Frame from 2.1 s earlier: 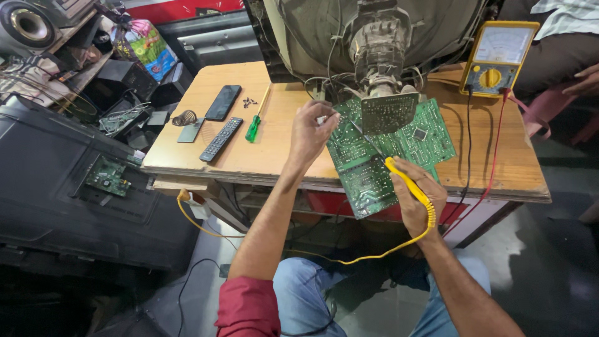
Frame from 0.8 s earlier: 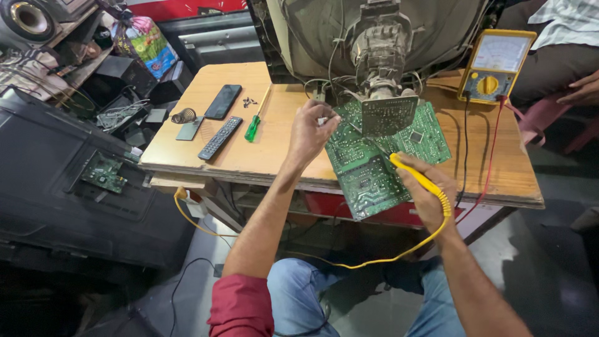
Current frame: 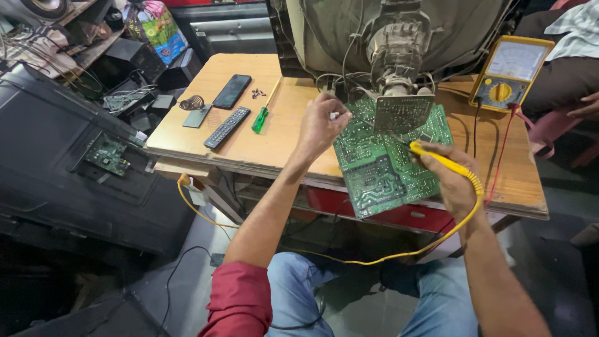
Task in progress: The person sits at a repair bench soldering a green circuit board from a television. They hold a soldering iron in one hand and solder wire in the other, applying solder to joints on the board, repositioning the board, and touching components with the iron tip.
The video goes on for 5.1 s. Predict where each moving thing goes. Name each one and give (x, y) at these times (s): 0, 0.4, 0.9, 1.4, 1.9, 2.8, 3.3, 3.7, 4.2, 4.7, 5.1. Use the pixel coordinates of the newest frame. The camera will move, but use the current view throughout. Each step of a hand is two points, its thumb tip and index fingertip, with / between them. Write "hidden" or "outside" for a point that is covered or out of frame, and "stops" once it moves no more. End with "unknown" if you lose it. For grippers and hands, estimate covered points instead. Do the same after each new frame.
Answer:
yellow soldering iron: (423, 152) (402, 171) (389, 175) (388, 174) (393, 173) (395, 172) (396, 171) (397, 169) (381, 209) (386, 240) (399, 241)
small white spool of solder wire: (334, 115) (334, 115) (335, 115) (333, 116) (333, 115) (318, 122) (309, 131) (303, 151) (338, 229) (350, 260) (353, 264)
left hand: (350, 115)/(344, 114) (350, 115)/(345, 113) (351, 115)/(345, 113) (348, 114)/(343, 113) (348, 113)/(343, 112) (335, 115)/(334, 114) (324, 122)/(325, 121) (317, 140)/(318, 140) (355, 225)/(356, 225) (370, 260)/(369, 263) (367, 269)/(370, 266)
right hand: (425, 158)/(421, 146) (401, 179)/(402, 164) (385, 184)/(391, 168) (384, 183)/(388, 167) (390, 182)/(394, 166) (393, 181)/(397, 165) (393, 180)/(397, 165) (395, 179)/(399, 164) (377, 224)/(376, 214) (381, 258)/(380, 249) (389, 255)/(391, 253)

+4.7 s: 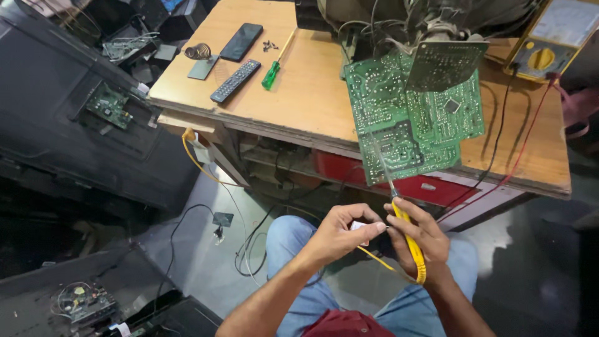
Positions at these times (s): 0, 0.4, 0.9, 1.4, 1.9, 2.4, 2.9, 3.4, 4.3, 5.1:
yellow soldering iron: (399, 210) (413, 211) (420, 212) (436, 208) (464, 203) (479, 198) (477, 194) (469, 188) (430, 153) (414, 142)
small white spool of solder wire: (359, 227) (362, 231) (356, 224) (342, 211) (328, 197) (319, 171) (323, 154) (321, 141) (324, 125) (336, 124)
left hand: (380, 228)/(378, 232) (377, 237)/(379, 234) (375, 227)/(373, 227) (363, 211)/(357, 212) (346, 191)/(342, 194) (336, 161)/(333, 164) (338, 144)/(337, 147) (335, 128)/(336, 130) (336, 112)/(336, 115) (334, 99)/(335, 104)
right hand: (391, 227)/(391, 218) (401, 225)/(403, 222) (409, 224)/(411, 222) (429, 221)/(430, 219) (457, 214)/(471, 202) (479, 206)/(487, 197) (478, 201)/(483, 195) (470, 196)/(477, 185) (429, 161)/(435, 147) (412, 149)/(417, 136)

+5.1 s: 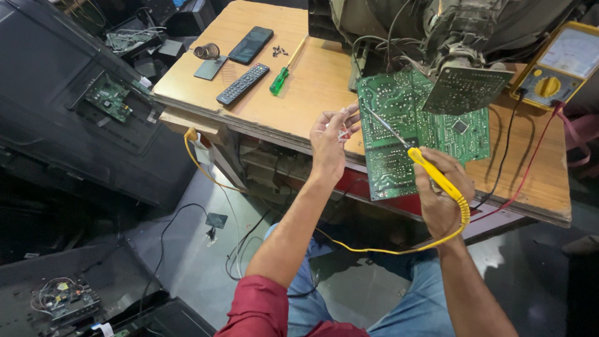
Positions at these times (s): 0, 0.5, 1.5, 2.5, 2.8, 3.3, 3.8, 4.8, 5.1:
yellow soldering iron: (420, 159) (416, 158) (413, 159) (413, 154) (411, 155) (399, 161) stops
right hand: (418, 166)/(424, 153) (414, 164)/(418, 153) (410, 164)/(414, 152) (411, 160)/(415, 148) (408, 161)/(412, 149) (396, 169)/(396, 158) (391, 175)/(386, 163) stops

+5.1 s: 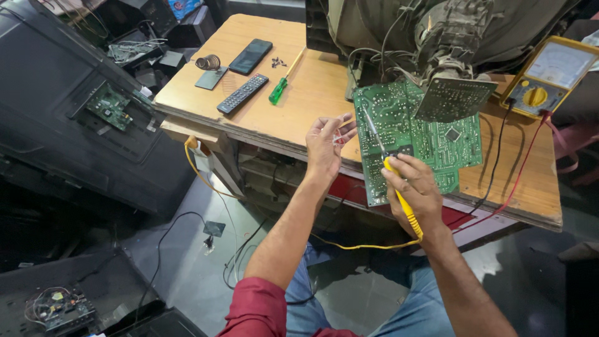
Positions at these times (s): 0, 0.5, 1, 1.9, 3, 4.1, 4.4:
yellow soldering iron: (390, 168) (388, 168) (397, 167) (435, 190) (454, 177) stops
small white spool of solder wire: (336, 139) (336, 138) (336, 137) (327, 137) (347, 122) stops
left hand: (338, 118)/(336, 122) (339, 118)/(336, 121) (337, 118)/(336, 120) (340, 125)/(338, 130) (361, 119)/(357, 118) stops
right hand: (388, 181)/(383, 170) (386, 181)/(381, 170) (394, 176)/(392, 167) (432, 196)/(440, 186) (453, 183)/(460, 172) (459, 178)/(459, 169) (454, 181)/(455, 170)

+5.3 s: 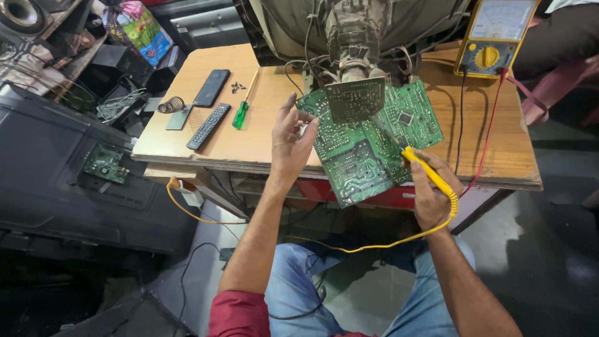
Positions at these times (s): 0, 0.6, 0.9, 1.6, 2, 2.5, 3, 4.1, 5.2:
yellow soldering iron: (414, 158) (409, 161) (409, 160) (394, 164) (398, 164) (392, 160) (392, 161) (482, 164) (478, 163)
small white spool of solder wire: (304, 129) (302, 128) (303, 128) (303, 127) (303, 129) (305, 129) (303, 129) (280, 174) (286, 174)
left hand: (315, 122)/(312, 123) (314, 121)/(312, 120) (315, 121)/(312, 122) (315, 121)/(312, 122) (315, 122)/(313, 121) (316, 122)/(314, 121) (315, 123)/(313, 123) (288, 163)/(289, 162) (296, 164)/(295, 164)
right hand: (416, 163)/(417, 152) (408, 166)/(412, 155) (405, 166)/(411, 155) (390, 171)/(392, 163) (394, 171)/(397, 163) (391, 170)/(391, 159) (390, 170)/(392, 161) (503, 173)/(492, 160) (498, 168)/(488, 159)

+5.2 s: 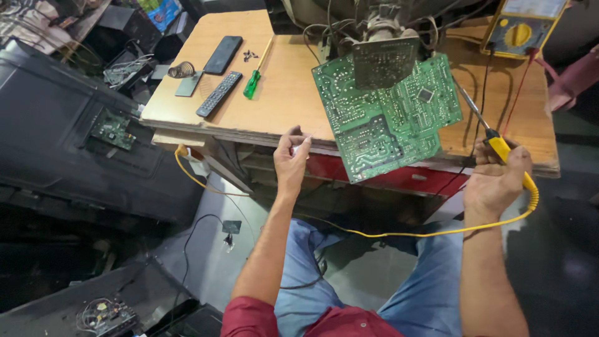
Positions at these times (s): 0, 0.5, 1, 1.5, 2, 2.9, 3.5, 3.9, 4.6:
yellow soldering iron: (499, 146) (499, 146) (501, 145) (501, 144) (501, 144) (443, 178) (427, 177) (417, 172) (412, 170)
small white spool of solder wire: (297, 150) (298, 149) (299, 149) (301, 149) (299, 149) (315, 155) (318, 146) stops
left hand: (307, 140)/(307, 140) (309, 140)/(307, 141) (310, 140)/(308, 142) (311, 141)/(309, 141) (311, 139)/(309, 140) (329, 147)/(325, 147) (333, 138)/(329, 137) (333, 135)/(330, 135) (335, 132)/(330, 135)
right hand: (520, 152)/(510, 143) (521, 151)/(512, 142) (522, 149)/(513, 140) (522, 149)/(513, 141) (520, 148)/(512, 139) (453, 182)/(448, 173) (432, 179)/(428, 168) (418, 176)/(420, 164) (414, 174)/(415, 164)

